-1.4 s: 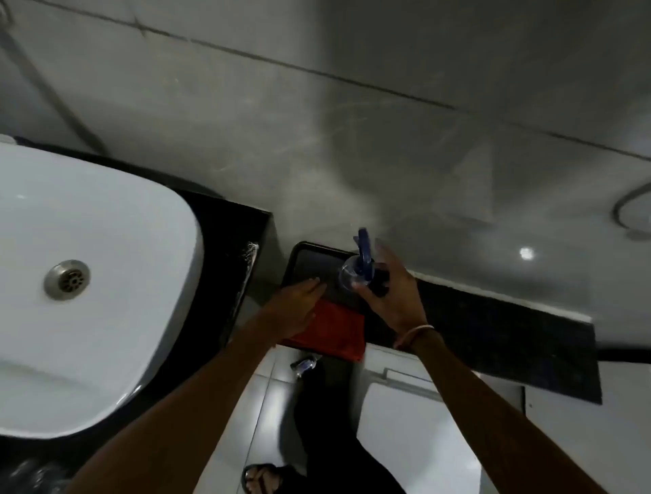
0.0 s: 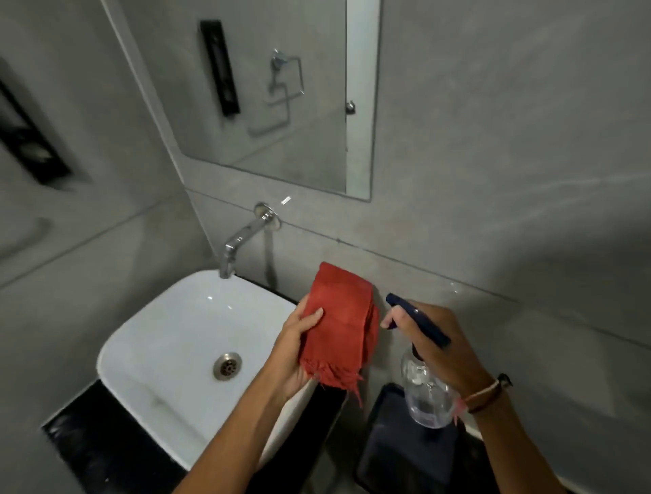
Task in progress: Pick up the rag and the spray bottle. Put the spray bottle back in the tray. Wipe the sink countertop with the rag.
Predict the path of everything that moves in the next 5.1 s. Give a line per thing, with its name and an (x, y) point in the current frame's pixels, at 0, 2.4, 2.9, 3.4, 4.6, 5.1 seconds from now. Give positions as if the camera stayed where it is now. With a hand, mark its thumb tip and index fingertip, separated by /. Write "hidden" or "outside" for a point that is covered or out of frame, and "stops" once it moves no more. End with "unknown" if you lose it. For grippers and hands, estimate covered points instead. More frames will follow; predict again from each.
red rag: (341, 326) hidden (349, 360) (350, 371) (299, 465) (350, 374)
clear spray bottle with blue trigger: (425, 372) hidden (448, 430) stops
left hand: (329, 312)/(335, 291) (242, 380)/(237, 370) (194, 417)/(200, 397) (190, 422)/(203, 395) stops

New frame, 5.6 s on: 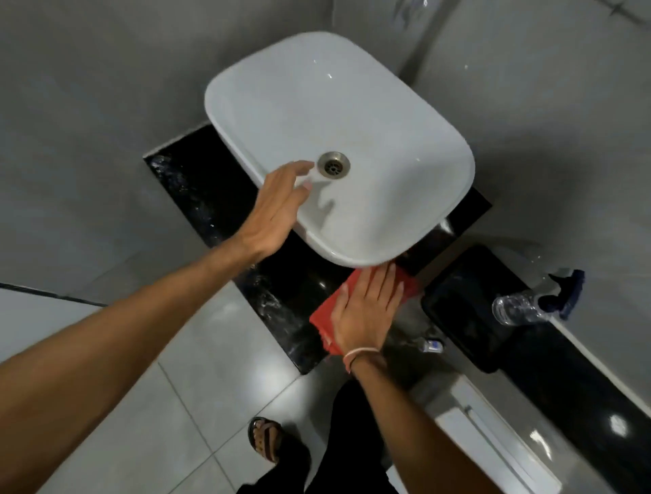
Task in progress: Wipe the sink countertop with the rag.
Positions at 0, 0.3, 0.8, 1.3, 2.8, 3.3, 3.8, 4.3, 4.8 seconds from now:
red rag: (356, 304) (308, 322) (274, 309) (248, 250) (212, 196) (207, 169) (295, 294) (248, 237) (185, 160)
left hand: (305, 185)/(313, 168) (133, 242)/(148, 211) (294, 341)/(290, 301) (265, 267)/(274, 236) (235, 207)/(242, 177) (236, 170)/(223, 145) (339, 318)/(333, 278) (258, 253)/(280, 226) (200, 164)/(204, 136)
right hand: (347, 288)/(374, 265) (283, 303)/(316, 275) (314, 233)/(320, 205) (305, 243)/(314, 212) (295, 257)/(315, 213) (289, 264)/(315, 213) (288, 266)/(311, 215) (308, 272)/(307, 214) (310, 276)/(307, 213)

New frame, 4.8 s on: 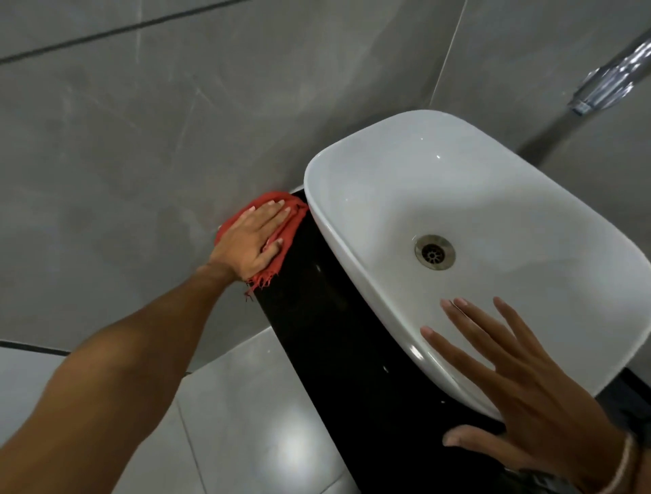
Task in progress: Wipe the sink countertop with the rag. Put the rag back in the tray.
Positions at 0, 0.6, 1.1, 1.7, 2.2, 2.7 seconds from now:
red rag: (264, 234) (248, 251) (273, 307) outside outside outside
left hand: (280, 239)/(286, 209) (253, 253)/(233, 230) (267, 296)/(251, 280) outside outside outside
right hand: (441, 433)/(426, 328) (435, 443)/(421, 329) (432, 435)/(425, 326) (433, 430)/(431, 325) outside outside

